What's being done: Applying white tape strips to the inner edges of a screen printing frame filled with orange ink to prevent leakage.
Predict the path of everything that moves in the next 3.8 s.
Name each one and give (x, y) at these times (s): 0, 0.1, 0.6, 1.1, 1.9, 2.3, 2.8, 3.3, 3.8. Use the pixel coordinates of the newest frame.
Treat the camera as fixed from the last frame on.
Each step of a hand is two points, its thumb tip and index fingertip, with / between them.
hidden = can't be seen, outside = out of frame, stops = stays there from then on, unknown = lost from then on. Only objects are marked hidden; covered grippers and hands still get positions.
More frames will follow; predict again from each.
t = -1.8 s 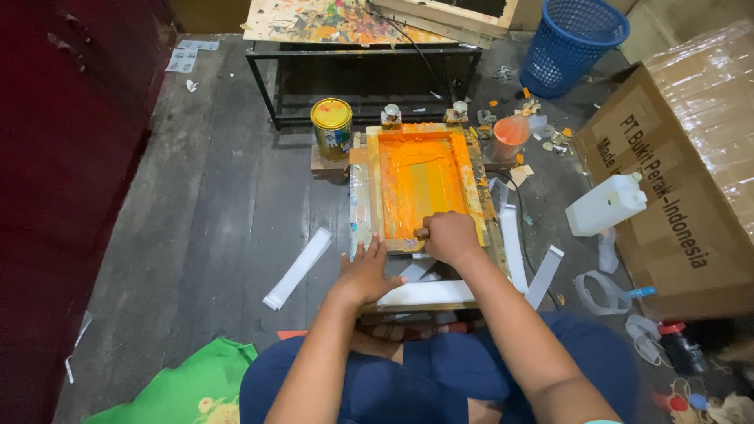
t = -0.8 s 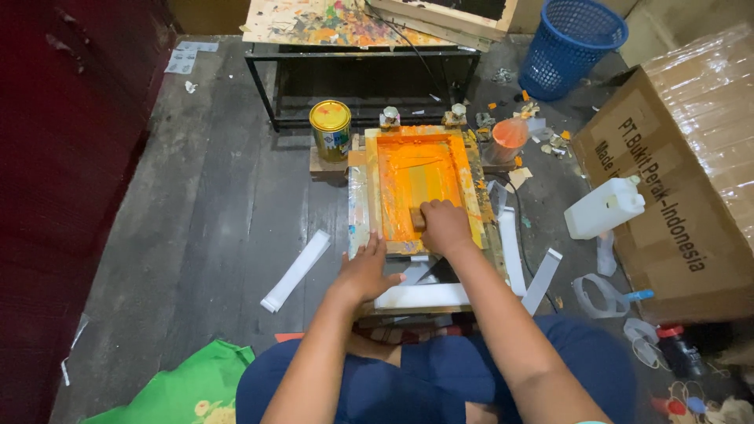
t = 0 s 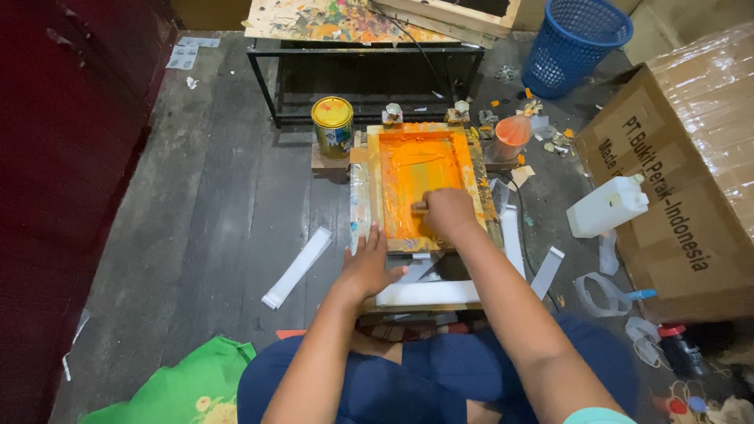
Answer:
wooden squeegee: (425, 208) (424, 197) (425, 220) (427, 210) (429, 233) (428, 224) (424, 204) (426, 232) (422, 204)
left hand: (403, 269)/(380, 231) (404, 264)/(380, 228) (404, 279)/(383, 242) (405, 276)/(384, 236) (407, 283)/(385, 246) (406, 280)/(385, 245) (404, 268)/(383, 231) (407, 283)/(384, 240) (406, 265)/(383, 225)
right hand: (434, 218)/(429, 209) (430, 209)/(425, 197) (431, 235)/(425, 212) (429, 221)/(426, 215) (433, 246)/(427, 229) (432, 237)/(427, 227) (427, 226)/(420, 198) (430, 247)/(422, 226) (421, 214)/(418, 202)

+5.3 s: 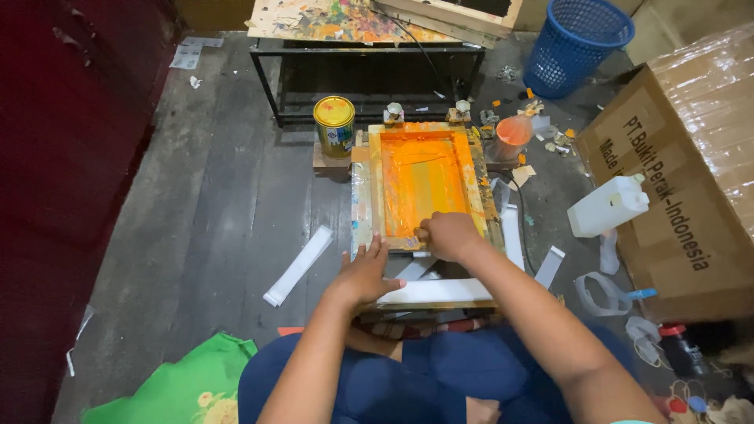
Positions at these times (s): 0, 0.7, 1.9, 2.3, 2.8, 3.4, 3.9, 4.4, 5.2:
wooden squeegee: (428, 233) (469, 231) (468, 226) (475, 210) (479, 197) (478, 198) (478, 199) (475, 206) (470, 226)
translucent white strip: hidden (424, 250) (424, 250) (424, 250) (424, 250) (424, 250) (425, 247) (420, 256) (445, 264)
left hand: (404, 282)/(383, 244) (390, 259)/(374, 235) (427, 277)/(418, 270) (438, 288)/(425, 267) (440, 290)/(424, 266) (439, 291)/(424, 271) (419, 278)/(420, 278) (383, 268)/(400, 256) (381, 255)/(380, 251)
right hand: (435, 246)/(427, 232) (481, 242)/(454, 222) (452, 251)/(447, 222) (456, 240)/(456, 219) (457, 229)/(465, 208) (457, 231)/(464, 210) (456, 231)/(463, 211) (455, 238)/(465, 213) (445, 262)/(443, 219)

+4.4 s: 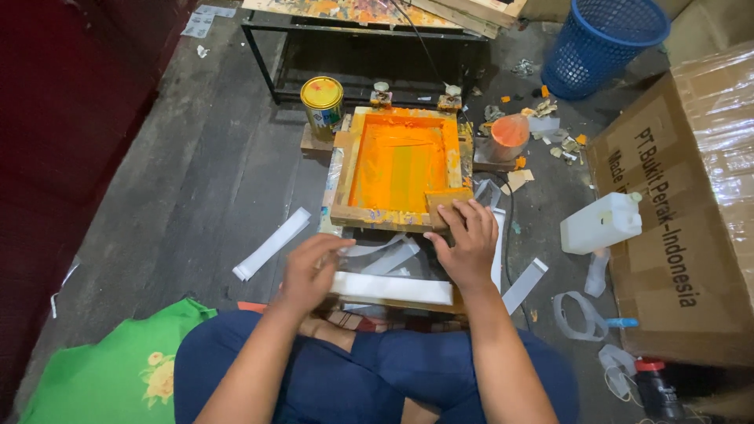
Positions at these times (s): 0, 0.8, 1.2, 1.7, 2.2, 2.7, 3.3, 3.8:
wooden squeegee: (449, 203) (444, 223) stops
translucent white strip: (372, 247) (400, 259) (418, 249) (430, 268) (430, 265) (410, 262) (380, 250) (369, 239)
left hand: (337, 255)/(354, 245) (339, 242)/(339, 237) (358, 246)/(361, 240) (377, 263)/(382, 258) (370, 250)/(374, 251) (349, 240)/(355, 243) (321, 226)/(327, 228) (308, 217)/(315, 214)
right hand: (426, 233)/(438, 208) (416, 257)/(419, 212) (386, 266)/(391, 226) (387, 263)/(381, 253) (392, 259)/(387, 249) (391, 258)/(386, 245) (392, 256)/(388, 239) (409, 248)/(404, 228)

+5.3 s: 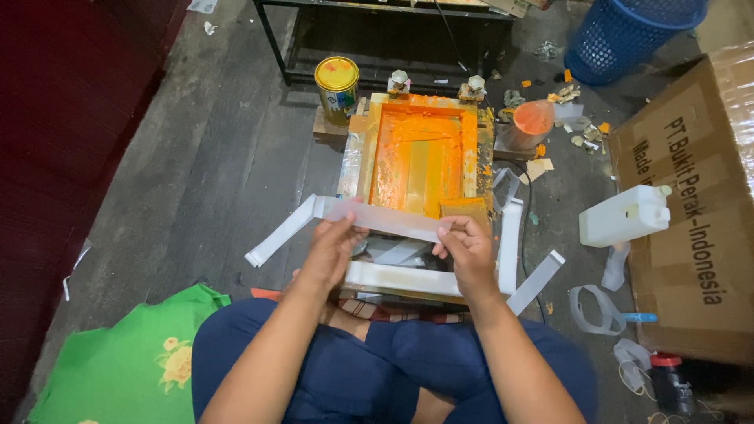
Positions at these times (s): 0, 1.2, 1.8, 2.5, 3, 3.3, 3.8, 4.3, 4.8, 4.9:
translucent white strip: (381, 219) (372, 236) (369, 231) (395, 225) (410, 222) stops
left hand: (352, 211)/(357, 208) (398, 242)/(409, 230) (385, 230)/(394, 223) (367, 219)/(378, 210) (359, 214)/(362, 206) (358, 213)/(357, 208) (356, 213)/(357, 204) (353, 215)/(353, 208) stops
right hand: (442, 228)/(442, 220) (413, 252)/(420, 248) (427, 242)/(435, 239) (456, 227)/(461, 224) (471, 221)/(473, 219) (470, 224)/(471, 219) (471, 221)/(470, 220) (470, 218)/(471, 222) (475, 220)/(476, 227) (478, 221)/(479, 227)

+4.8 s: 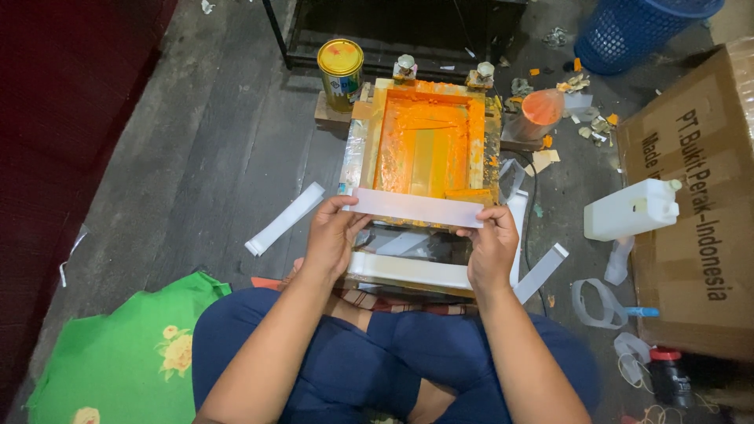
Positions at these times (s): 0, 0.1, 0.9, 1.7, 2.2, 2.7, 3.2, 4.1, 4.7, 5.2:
translucent white strip: (415, 207) (416, 209) (418, 213) (415, 209) (419, 209) (420, 210) (421, 210) (425, 213) (451, 232) (463, 245)
left hand: (358, 208)/(355, 202) (358, 210)/(357, 202) (361, 209)/(364, 195) (358, 209)/(361, 192) (365, 215)/(364, 189) (365, 213)/(363, 189) (362, 210)/(361, 188) (371, 213)/(366, 191) (394, 227)/(395, 205) (406, 245)/(413, 222)
right hand: (480, 211)/(481, 218) (484, 213)/(484, 219) (486, 231)/(490, 219) (468, 224)/(486, 204) (463, 221)/(487, 202) (464, 223)/(489, 200) (465, 225)/(491, 199) (477, 224)/(504, 195) (441, 234)/(437, 207) (426, 238)/(423, 216)

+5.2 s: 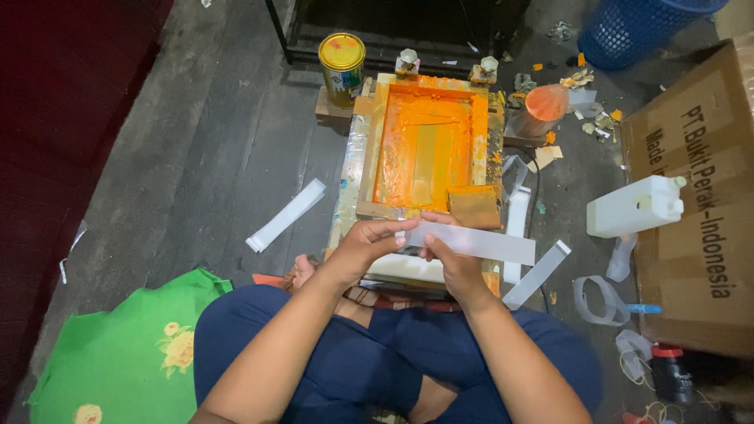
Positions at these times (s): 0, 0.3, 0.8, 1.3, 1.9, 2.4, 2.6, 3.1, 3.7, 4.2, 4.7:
translucent white strip: (465, 241) (462, 241) (464, 239) (447, 233) (426, 225) (414, 219) (405, 215) (403, 212) (399, 209) stops
left hand: (407, 241)/(414, 218) (409, 243)/(417, 221) (404, 239)/(410, 218) (395, 224)/(391, 208) (375, 213)/(371, 201) (361, 206)/(356, 199) (354, 201)/(343, 196) (351, 197)/(336, 184) (345, 194)/(333, 182) (346, 195)/(332, 183) (347, 195)/(333, 189)
right hand: (427, 235)/(424, 212) (427, 234)/(425, 213) (431, 233)/(427, 214) (437, 232)/(434, 212) (440, 230)/(436, 210) (446, 228)/(442, 208) (450, 226)/(445, 206) (453, 225)/(448, 206) (461, 220)/(454, 202) (463, 220)/(457, 205) (466, 220)/(459, 208)

